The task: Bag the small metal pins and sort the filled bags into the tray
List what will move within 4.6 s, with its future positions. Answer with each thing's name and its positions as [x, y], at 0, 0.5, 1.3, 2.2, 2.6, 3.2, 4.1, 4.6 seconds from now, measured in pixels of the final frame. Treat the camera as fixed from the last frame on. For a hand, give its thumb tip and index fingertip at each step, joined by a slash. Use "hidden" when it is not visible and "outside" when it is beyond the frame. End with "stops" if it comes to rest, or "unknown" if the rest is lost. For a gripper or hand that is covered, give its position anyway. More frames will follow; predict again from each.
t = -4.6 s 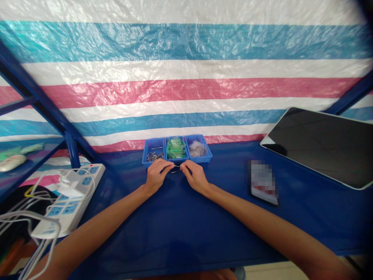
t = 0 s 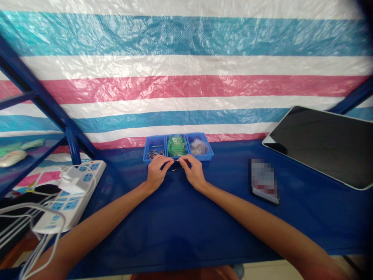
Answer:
small metal pin: [176, 160] [176, 163] [176, 157] [161, 148] hidden hidden hidden hidden
small metal pin: [175, 170] [175, 170] [175, 170] [175, 170] [174, 170] [176, 159] stops
left hand: [173, 163]/[174, 162] [172, 164]/[171, 165] [170, 162]/[173, 156] [159, 153]/[160, 149] [165, 159]/[168, 162] [171, 160]/[173, 158] [174, 163]/[174, 161] [173, 163]/[174, 162]
right hand: [181, 160]/[178, 162] [180, 162]/[178, 166] [184, 159]/[179, 159] [178, 165]/[175, 166] [176, 169]/[176, 169] [181, 160]/[178, 157] [181, 160]/[180, 165] [180, 161]/[179, 166]

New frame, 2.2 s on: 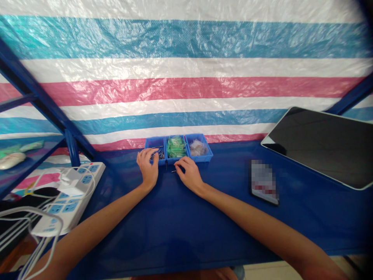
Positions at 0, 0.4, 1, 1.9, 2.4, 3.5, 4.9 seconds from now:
small metal pin: [174, 171] [173, 171] [175, 160] [176, 162] [176, 162] [174, 161] [173, 164]
left hand: [158, 154]/[159, 151] [164, 160]/[167, 164] [170, 162]/[172, 159] [173, 164]/[173, 162] stops
right hand: [177, 167]/[174, 167] [175, 170]/[175, 171] [180, 161]/[177, 158] [180, 161]/[179, 167] [179, 162]/[178, 167] [180, 161]/[177, 166] [178, 166]/[175, 166]

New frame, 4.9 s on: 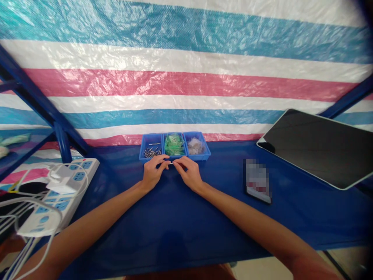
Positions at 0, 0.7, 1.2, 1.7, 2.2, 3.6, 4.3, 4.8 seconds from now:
small metal pin: [171, 163] [172, 157] [173, 156] [173, 158] [169, 159] [170, 163] [169, 158] [158, 150]
left hand: [169, 162]/[169, 161] [167, 158]/[168, 157] [167, 159]/[167, 159] [169, 158]/[168, 158] [165, 161]/[165, 159] [167, 163]/[169, 157] [164, 160]/[165, 158] [157, 153]/[158, 150]

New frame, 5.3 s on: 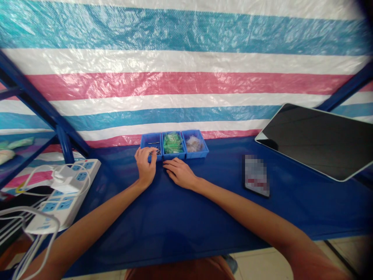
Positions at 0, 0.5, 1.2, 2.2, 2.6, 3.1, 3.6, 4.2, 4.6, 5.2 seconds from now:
small metal pin: hidden hidden [165, 165] [172, 157] [170, 159] stops
left hand: [156, 152]/[157, 151] [159, 154]/[161, 154] [161, 155]/[163, 155] [168, 160]/[169, 158] [167, 159]/[167, 160] [167, 160]/[167, 161] [168, 161]/[168, 160] [167, 161]/[166, 161] [171, 165]/[170, 163] [166, 159]/[166, 161]
right hand: [168, 171]/[162, 167] [166, 173]/[161, 170] [170, 168]/[170, 168] [177, 158]/[175, 159] [175, 159]/[173, 161] [175, 160]/[172, 160] [176, 158]/[174, 162] [176, 159]/[172, 159] [177, 158]/[173, 157] [175, 163]/[171, 165]

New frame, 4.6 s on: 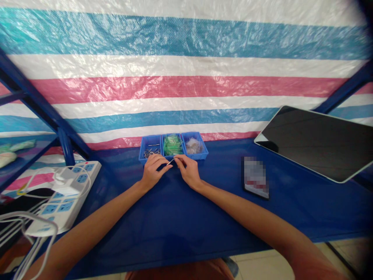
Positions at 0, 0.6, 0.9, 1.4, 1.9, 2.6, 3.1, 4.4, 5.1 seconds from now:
small metal pin: [171, 161] [169, 162] [169, 164] [172, 160] [172, 160] [168, 157] [150, 152] hidden hidden
left hand: [171, 167]/[170, 165] [166, 161]/[166, 163] [166, 162]/[167, 162] [169, 164]/[168, 165] [168, 164]/[168, 164] [162, 159]/[162, 158] [154, 152]/[152, 154] [163, 157]/[164, 154] [165, 158]/[164, 155]
right hand: [177, 160]/[173, 159] [175, 165]/[171, 167] [175, 167]/[171, 169] [178, 159]/[175, 162] [178, 160]/[175, 162] [176, 162]/[172, 163] [176, 162]/[172, 165] [183, 158]/[181, 149] [196, 145]/[188, 139]

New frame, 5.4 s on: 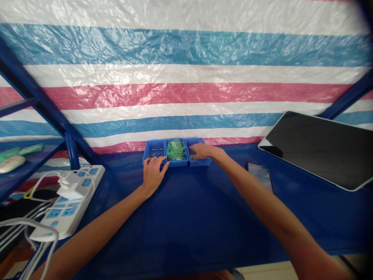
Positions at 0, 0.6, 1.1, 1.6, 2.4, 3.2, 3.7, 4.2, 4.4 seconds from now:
bunch of small clear filled bags: [194, 153] [193, 150] [192, 146] [192, 139] [173, 181] [179, 179] stops
right hand: [194, 160]/[191, 156] [194, 155]/[190, 148] [195, 149]/[191, 146] [193, 143]/[187, 135] [175, 193]/[167, 178] [180, 162]/[172, 148] [176, 161]/[170, 149] [176, 153]/[172, 146] [178, 150]/[172, 143]

